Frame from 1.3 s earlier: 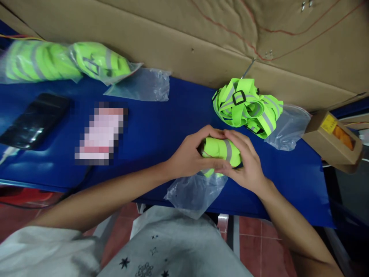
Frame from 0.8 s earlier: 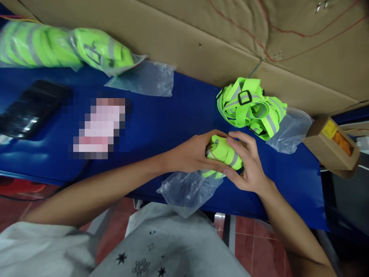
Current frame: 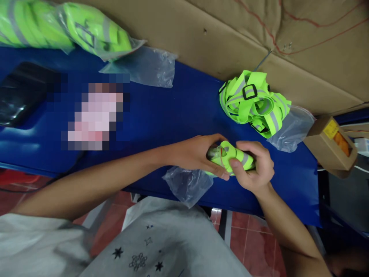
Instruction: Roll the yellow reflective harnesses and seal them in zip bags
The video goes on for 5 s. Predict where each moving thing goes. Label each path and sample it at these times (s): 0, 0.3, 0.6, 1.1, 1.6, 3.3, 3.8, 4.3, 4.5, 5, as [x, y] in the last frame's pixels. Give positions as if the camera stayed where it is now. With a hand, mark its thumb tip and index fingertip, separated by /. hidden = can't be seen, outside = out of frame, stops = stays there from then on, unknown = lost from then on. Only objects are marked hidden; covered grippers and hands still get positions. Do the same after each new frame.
yellow reflective harness: [229, 158] [226, 162] [223, 162] [240, 140] [226, 144] [221, 142] [211, 155] [206, 152] [221, 134] [218, 135]
clear zip bag: [191, 180] [191, 182] [192, 181] [210, 134] [215, 144] [200, 155] [196, 162] [194, 162] [218, 148] [212, 145]
left hand: [233, 182]/[234, 148] [235, 178]/[218, 167] [237, 177]/[219, 165] [223, 146]/[248, 139] [220, 166]/[234, 127] [235, 143]/[227, 132] [230, 138]/[224, 135] [224, 125]/[211, 128] [225, 115]/[224, 126] [228, 122]/[227, 129]
right hand: [229, 160]/[231, 148] [227, 161]/[225, 160] [229, 163]/[218, 157] [262, 155]/[248, 121] [227, 157]/[233, 132] [229, 155]/[238, 131] [225, 161]/[226, 133] [224, 163]/[217, 141] [235, 129]/[227, 124] [234, 128]/[226, 118]

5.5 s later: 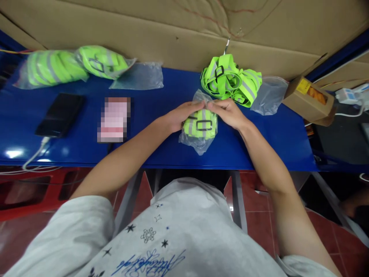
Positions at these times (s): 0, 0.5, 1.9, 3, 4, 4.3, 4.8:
yellow reflective harness: [201, 124] [199, 120] [216, 164] [211, 138] [201, 101] [202, 106] [199, 111]
clear zip bag: [199, 125] [200, 116] [226, 157] [212, 131] [194, 92] [194, 97] [194, 102]
left hand: [208, 103]/[207, 110] [205, 92]/[206, 103] [218, 162]/[238, 142] [222, 132]/[224, 123] [196, 83]/[197, 84] [198, 88]/[198, 88] [193, 80]/[196, 88]
right hand: [207, 106]/[211, 117] [217, 102]/[211, 108] [255, 63]/[247, 94] [233, 85]/[231, 108] [218, 93]/[224, 97] [219, 91]/[222, 96] [207, 100]/[206, 101]

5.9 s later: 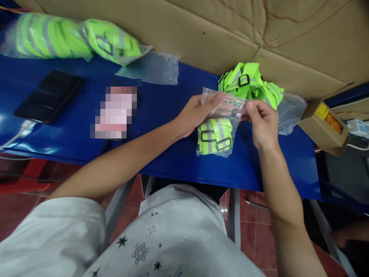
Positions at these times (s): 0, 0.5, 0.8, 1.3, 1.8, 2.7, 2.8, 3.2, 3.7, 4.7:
yellow reflective harness: [214, 136] [214, 135] [214, 135] [215, 136] [215, 137] [216, 145] [216, 146] [213, 146] [180, 94] [146, 53]
clear zip bag: [220, 123] [219, 121] [219, 122] [220, 123] [219, 126] [216, 140] [216, 142] [214, 141] [179, 74] [140, 25]
clear zip bag: [152, 68] [152, 68] [152, 68] [152, 68] [152, 68] [152, 68] [152, 68] [152, 68] [172, 93] [215, 143]
left hand: [226, 87]/[231, 103] [219, 79]/[227, 96] [221, 81]/[227, 97] [228, 97]/[228, 101] [227, 98]/[229, 105] [227, 113]/[228, 119] [229, 115]/[227, 119] [231, 114]/[227, 114] [165, 18]/[165, 35] [206, 168]/[211, 159]
right hand: [249, 102]/[243, 107] [249, 103]/[247, 110] [246, 105]/[245, 110] [241, 109]/[242, 111] [240, 112]/[241, 114] [230, 119]/[230, 119] [229, 121]/[234, 124] [232, 118]/[239, 129] unknown

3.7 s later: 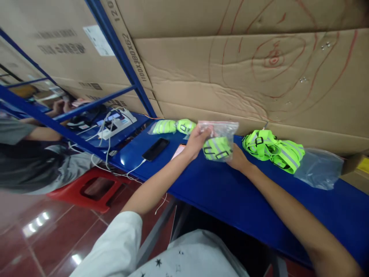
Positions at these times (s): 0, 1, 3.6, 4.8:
yellow reflective harness: [217, 148] [206, 133] stops
clear zip bag: [218, 140] [209, 125] stops
yellow reflective harness: [262, 145] [262, 145] [288, 182] [266, 181]
clear zip bag: [214, 148] [243, 184] [223, 150] [223, 150]
left hand: [215, 125]/[214, 127] [234, 205]/[239, 198] [234, 175]/[233, 170] [243, 169]/[245, 160]

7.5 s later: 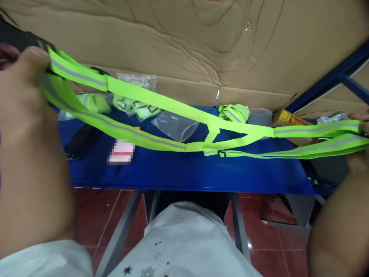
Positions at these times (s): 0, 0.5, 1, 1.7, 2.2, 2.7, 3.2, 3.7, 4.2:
yellow reflective harness: hidden hidden [208, 144] [207, 148] [208, 148] [209, 144] [209, 133] [198, 134] [201, 147]

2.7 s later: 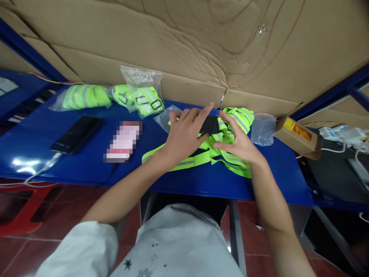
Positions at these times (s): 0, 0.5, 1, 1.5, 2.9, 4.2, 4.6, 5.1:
yellow reflective harness: [212, 148] [215, 137] [203, 136] [204, 149] [201, 151] [224, 139] [211, 149] [212, 149]
left hand: [204, 132]/[211, 105] [234, 107]/[222, 41] [207, 101]/[206, 105] [216, 131]/[217, 123] [213, 150]/[216, 144] [219, 172]/[228, 162] [217, 158]/[219, 157] [219, 152]/[225, 149]
right hand: [211, 144]/[217, 111] [247, 67]/[219, 89] [207, 105]/[210, 101] [216, 117]/[213, 121] [215, 122]/[217, 113] [234, 127]/[236, 106] [220, 124]/[220, 124] [212, 139]/[214, 125]

